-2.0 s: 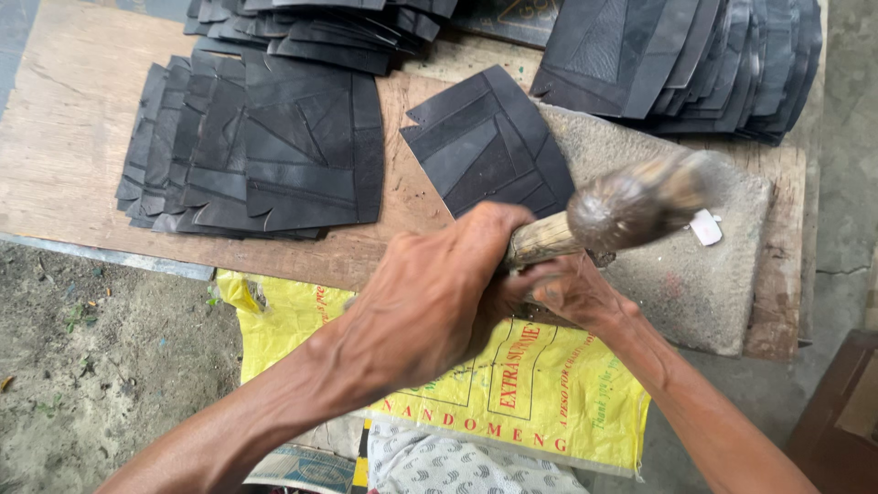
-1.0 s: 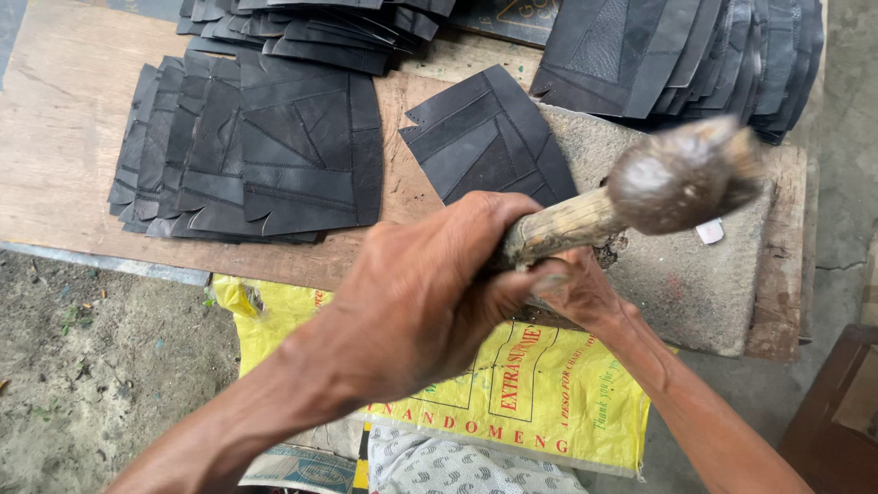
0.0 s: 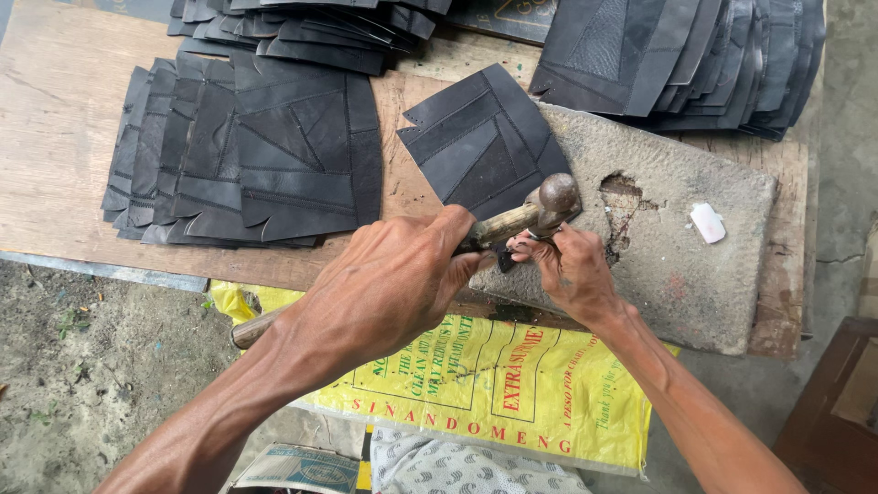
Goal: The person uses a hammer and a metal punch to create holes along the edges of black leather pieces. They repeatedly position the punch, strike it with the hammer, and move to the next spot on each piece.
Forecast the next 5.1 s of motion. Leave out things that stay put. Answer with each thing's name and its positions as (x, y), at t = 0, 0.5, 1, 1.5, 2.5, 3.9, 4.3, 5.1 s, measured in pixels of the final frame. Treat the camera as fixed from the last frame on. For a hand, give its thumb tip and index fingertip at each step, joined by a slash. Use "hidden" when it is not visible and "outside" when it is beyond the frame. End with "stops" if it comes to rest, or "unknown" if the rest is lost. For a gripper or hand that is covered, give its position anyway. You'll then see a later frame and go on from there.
wooden-handled ball-peen hammer: (473, 237) (508, 208) (485, 189) (506, 186) (363, 256) (325, 271) stops
slim metal hole punch: (525, 243) (535, 235) (544, 228) (549, 235) (561, 254) (565, 269) (576, 286) (709, 139)
black patchwork leather piece: (307, 148) (307, 148) (307, 148) (307, 148) (307, 148) (280, 137) (272, 148) (537, 185)
left hand: (488, 261)/(448, 257) (508, 241)/(464, 244) (483, 228)/(448, 223) (503, 230)/(464, 223) (418, 248)/(406, 220) (295, 157)/(230, 107) (223, 112)/(211, 88) (473, 218)/(468, 181)
right hand: (524, 241)/(518, 239) (521, 245)/(524, 245) (539, 229)/(531, 223) (524, 234)/(525, 237) (548, 257)/(542, 262) (571, 262)/(555, 267) (582, 272)/(565, 278) (707, 135)/(704, 133)

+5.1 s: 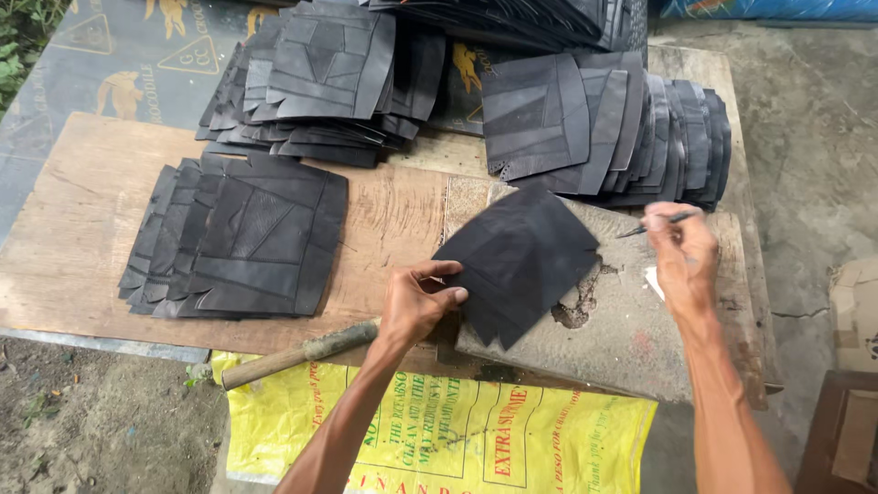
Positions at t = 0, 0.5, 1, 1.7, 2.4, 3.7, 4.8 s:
wooden-handled ball-peen hammer: (336, 343) (336, 343) (341, 339) (396, 323) (508, 305) (484, 296) (499, 285)
slim metal hole punch: (656, 224) (531, 308) (517, 307) (513, 307) hidden hidden (517, 294)
black patchwork leather piece: (517, 263) (506, 246) (517, 237) stops
left hand: (467, 292)/(461, 261) (465, 289)/(451, 254) (403, 327)/(387, 288) (410, 335)/(397, 334) (520, 315)/(489, 308) (484, 315)/(451, 321) (494, 308)/(466, 308)
right hand: (653, 220)/(651, 218) (526, 311)/(517, 311) (510, 308)/(503, 310) (503, 307)/(500, 310) (510, 312)/(502, 306) (506, 305)/(509, 301) (506, 303)/(508, 303)

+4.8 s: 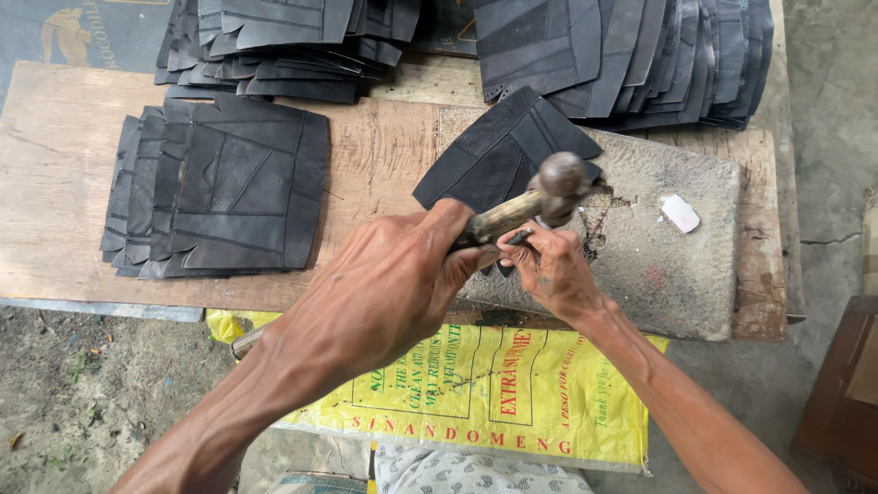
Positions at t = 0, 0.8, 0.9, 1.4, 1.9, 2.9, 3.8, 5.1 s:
wooden-handled ball-peen hammer: (469, 233) (465, 238) (464, 237) (471, 232) (476, 239) (455, 252) (472, 254) (469, 248)
slim metal hole punch: (517, 240) (518, 244) (518, 243) (514, 244) (518, 241) (527, 256) stops
left hand: (479, 259)/(448, 260) (478, 259)/(438, 263) (473, 260)/(434, 264) (483, 254)/(446, 257) (480, 254)/(451, 262) (472, 273)/(434, 269) (482, 277)/(442, 279) (476, 270)/(433, 270)
right hand: (505, 250)/(507, 250) (512, 233)/(508, 236) (512, 233)/(508, 235) (508, 237)/(506, 238) (506, 240)/(515, 248) (520, 257)/(516, 262) (521, 255)/(518, 254) (520, 248)/(517, 250)

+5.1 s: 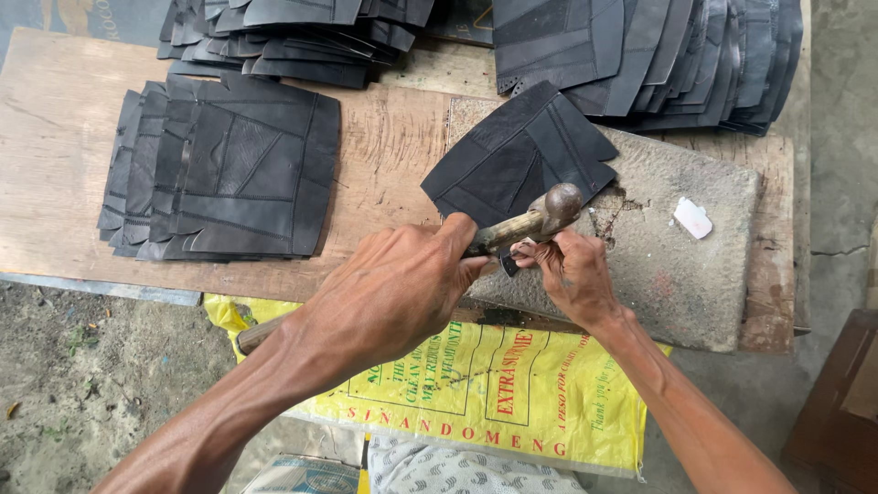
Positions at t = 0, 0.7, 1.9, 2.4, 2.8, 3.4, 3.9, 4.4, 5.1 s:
wooden-handled ball-peen hammer: (480, 242) (532, 217) (520, 223) (417, 233) (431, 214) (381, 119) (412, 88) (400, 188) (424, 250)
slim metal hole punch: (528, 250) hidden hidden (561, 242) (558, 310) (574, 265) (524, 258) stops
black patchwork leather piece: (520, 167) (520, 167) (520, 167) (520, 167) (519, 178) (456, 195) (467, 184) (478, 184) (478, 184)
left hand: (487, 265)/(442, 263) (563, 243)/(521, 230) (530, 253)/(496, 246) (434, 244)/(419, 252) (470, 210)/(435, 193) (403, 149)/(397, 121) (431, 101)/(408, 88) (430, 204)/(395, 208) (450, 270)/(416, 260)
right hand: (527, 243)/(524, 245) (531, 265)/(528, 253) (530, 253)/(528, 245) (556, 230)/(549, 242) (554, 320)/(535, 327) (573, 268)/(561, 267) (521, 257)/(510, 260) (521, 256)/(509, 258) (509, 262)/(503, 263)

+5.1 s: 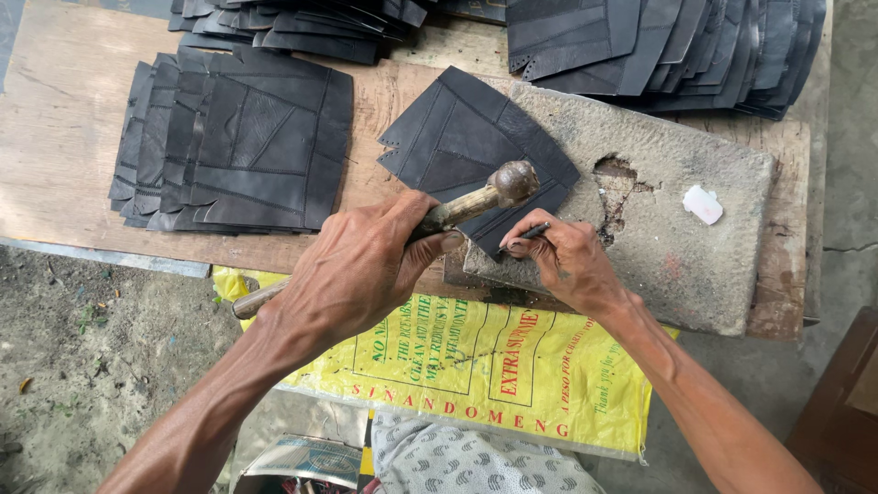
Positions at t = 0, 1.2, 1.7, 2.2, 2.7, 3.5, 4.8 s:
wooden-handled ball-peen hammer: (428, 224) (458, 237) (464, 229) (482, 238) (469, 231) (490, 238) (493, 224)
left hand: (454, 244)/(419, 234) (463, 256)/(434, 256) (473, 254)/(437, 254) (486, 256)/(450, 265) (475, 249)/(437, 253) (496, 257)/(458, 261) (494, 250)/(468, 250)
right hand: (513, 243)/(508, 244) (525, 231)/(522, 239) (515, 241)/(515, 246) (513, 243)/(520, 243) (526, 227)/(521, 232) (526, 236)/(522, 242) (524, 229)/(527, 233)

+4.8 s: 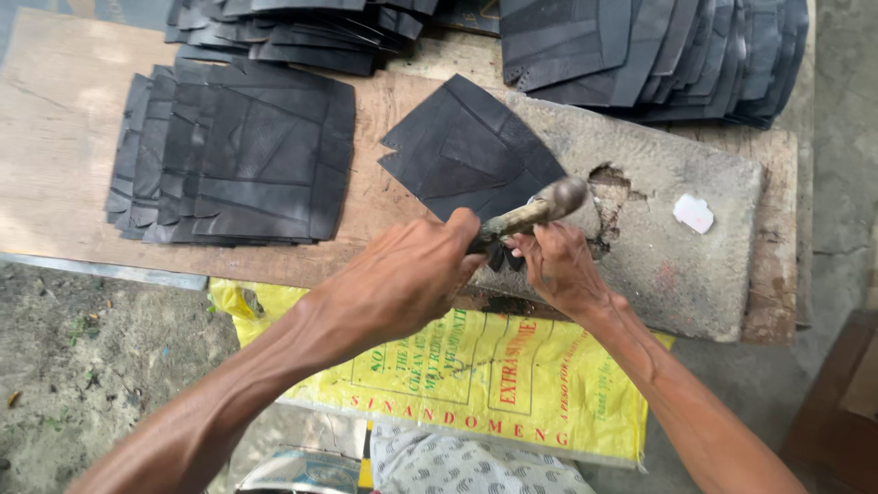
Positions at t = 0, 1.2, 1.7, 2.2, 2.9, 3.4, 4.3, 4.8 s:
wooden-handled ball-peen hammer: (480, 236) (412, 157) (438, 209) (452, 220) (474, 253) (465, 250) (461, 222) (485, 192)
left hand: (482, 261)/(458, 262) (429, 170)/(412, 174) (464, 224)/(434, 219) (472, 243)/(442, 232) (488, 268)/(449, 274) (472, 270)/(438, 273) (462, 244)/(434, 240) (509, 208)/(487, 189)

